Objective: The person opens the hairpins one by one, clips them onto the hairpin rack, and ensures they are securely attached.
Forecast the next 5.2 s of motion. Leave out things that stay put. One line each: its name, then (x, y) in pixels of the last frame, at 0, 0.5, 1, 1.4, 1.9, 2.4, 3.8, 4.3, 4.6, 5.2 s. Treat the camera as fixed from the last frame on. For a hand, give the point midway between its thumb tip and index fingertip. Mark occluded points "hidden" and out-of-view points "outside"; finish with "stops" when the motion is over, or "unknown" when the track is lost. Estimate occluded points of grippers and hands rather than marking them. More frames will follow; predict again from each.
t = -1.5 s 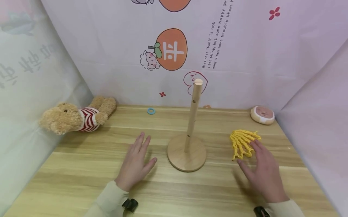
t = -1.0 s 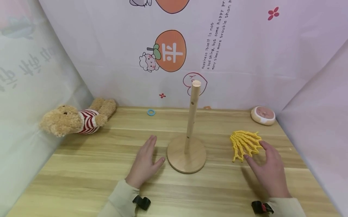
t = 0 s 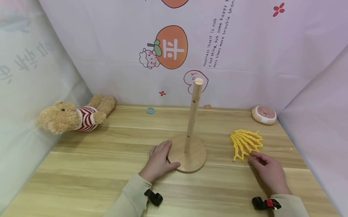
yellow branch-shaped hairpin: (240, 146) (242, 148) (249, 156) (249, 157) (254, 159) (240, 159) (205, 157) (204, 157) (203, 157) (200, 153)
right hand: (252, 156) (253, 158) (261, 165) (259, 168) (263, 168) (250, 170) (216, 163) (217, 164) (216, 165) (213, 159)

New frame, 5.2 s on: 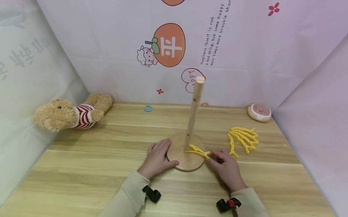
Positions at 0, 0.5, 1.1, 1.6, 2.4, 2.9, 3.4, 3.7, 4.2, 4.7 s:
yellow branch-shaped hairpin: (198, 150) (194, 149) (192, 148) (192, 148) (193, 149) (195, 149) (196, 148) (197, 158) stops
right hand: (210, 156) (206, 153) (202, 152) (201, 152) (202, 152) (202, 152) (205, 151) (213, 150) (235, 149) (245, 155)

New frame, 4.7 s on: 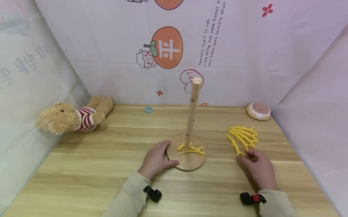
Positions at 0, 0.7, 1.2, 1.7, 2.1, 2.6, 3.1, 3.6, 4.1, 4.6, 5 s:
wooden rack with pole and round base: (189, 130) (190, 131) (193, 134) (193, 135) (194, 136) stops
yellow branch-shaped hairpin: (235, 145) (230, 144) (214, 146) (206, 152) (196, 152) stops
right hand: (244, 154) (242, 150) (227, 152) (219, 157) (208, 157) (207, 155) (208, 156) (220, 152) (214, 163) (211, 163) (211, 163)

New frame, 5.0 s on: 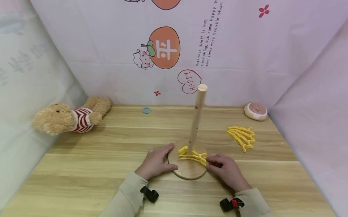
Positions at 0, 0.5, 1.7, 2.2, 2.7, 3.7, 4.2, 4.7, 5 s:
yellow branch-shaped hairpin: (239, 140) (239, 140) (239, 140) (238, 141) (238, 140) (233, 144) (236, 144) (227, 142) (214, 148)
right hand: (208, 163) (209, 163) (242, 148) (247, 147) (249, 147) (240, 152) (243, 154) (234, 152) (223, 157)

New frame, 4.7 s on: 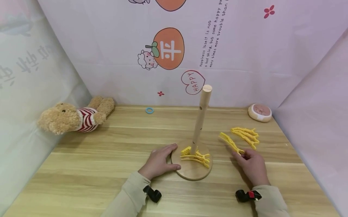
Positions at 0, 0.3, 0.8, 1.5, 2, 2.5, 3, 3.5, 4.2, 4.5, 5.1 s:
yellow branch-shaped hairpin: (231, 143) (218, 148) (210, 153) (201, 151) (199, 153) stops
right hand: (237, 154) (226, 158) (218, 161) (210, 156) (209, 153) (212, 154) (227, 149) (245, 144) (260, 141) (256, 144) (253, 147)

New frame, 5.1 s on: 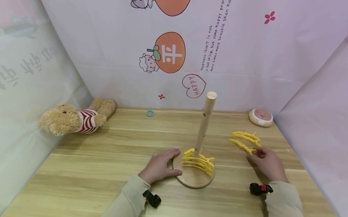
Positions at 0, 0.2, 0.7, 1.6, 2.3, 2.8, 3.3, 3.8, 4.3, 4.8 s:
yellow branch-shaped hairpin: (242, 146) (247, 143) (252, 139) (244, 138) (226, 140) (206, 146) (203, 152) stops
right hand: (254, 151) (258, 143) (260, 138) (255, 142) (238, 147) (216, 151) (211, 156) (211, 162) (212, 161) (211, 158)

